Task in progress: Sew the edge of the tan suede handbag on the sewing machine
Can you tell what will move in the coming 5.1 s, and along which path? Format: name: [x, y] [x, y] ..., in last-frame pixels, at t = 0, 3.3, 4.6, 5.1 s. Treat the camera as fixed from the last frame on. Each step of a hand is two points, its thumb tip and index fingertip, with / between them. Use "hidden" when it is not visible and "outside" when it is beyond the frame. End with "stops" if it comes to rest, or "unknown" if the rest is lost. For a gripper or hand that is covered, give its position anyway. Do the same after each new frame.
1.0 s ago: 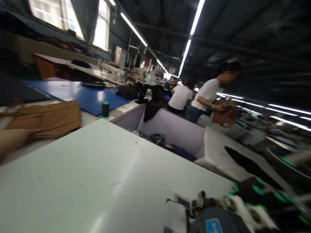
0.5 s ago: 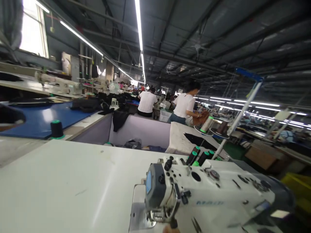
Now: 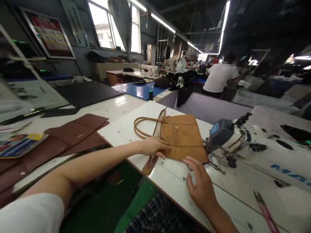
right hand: [193, 175]/[186, 164] [188, 162]/[188, 159] unknown

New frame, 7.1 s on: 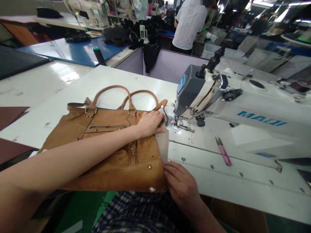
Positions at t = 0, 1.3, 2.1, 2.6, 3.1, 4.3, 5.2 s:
tan suede handbag: [109, 146] [126, 132] [132, 129] [139, 124] [105, 164] [124, 161] [119, 163]
left hand: [165, 131]/[162, 121] [172, 118]/[171, 115] [171, 113]/[172, 111] [160, 115]/[165, 119] [154, 208]/[157, 205] [159, 170]/[161, 163] [158, 157]/[172, 147]
right hand: [167, 176]/[159, 171] [173, 164]/[165, 159] [174, 162]/[165, 155] [171, 161]/[162, 157] [170, 183]/[155, 169] [168, 187]/[162, 182] [168, 194]/[161, 181]

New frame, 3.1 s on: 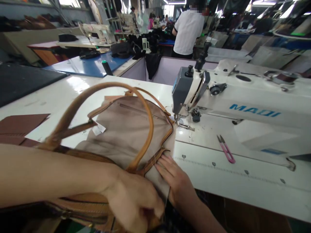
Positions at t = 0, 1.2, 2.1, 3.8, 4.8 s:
tan suede handbag: [109, 159] [126, 156] [122, 158] [131, 127] [130, 131]
left hand: [153, 199]/[157, 197] [158, 164]/[161, 159] [158, 154]/[171, 143] [168, 133]/[164, 132] [162, 121]/[164, 122]
right hand: [169, 177]/[155, 164] [167, 180]/[161, 175] [167, 187]/[161, 175] [172, 150]/[166, 150] [173, 152]/[167, 152]

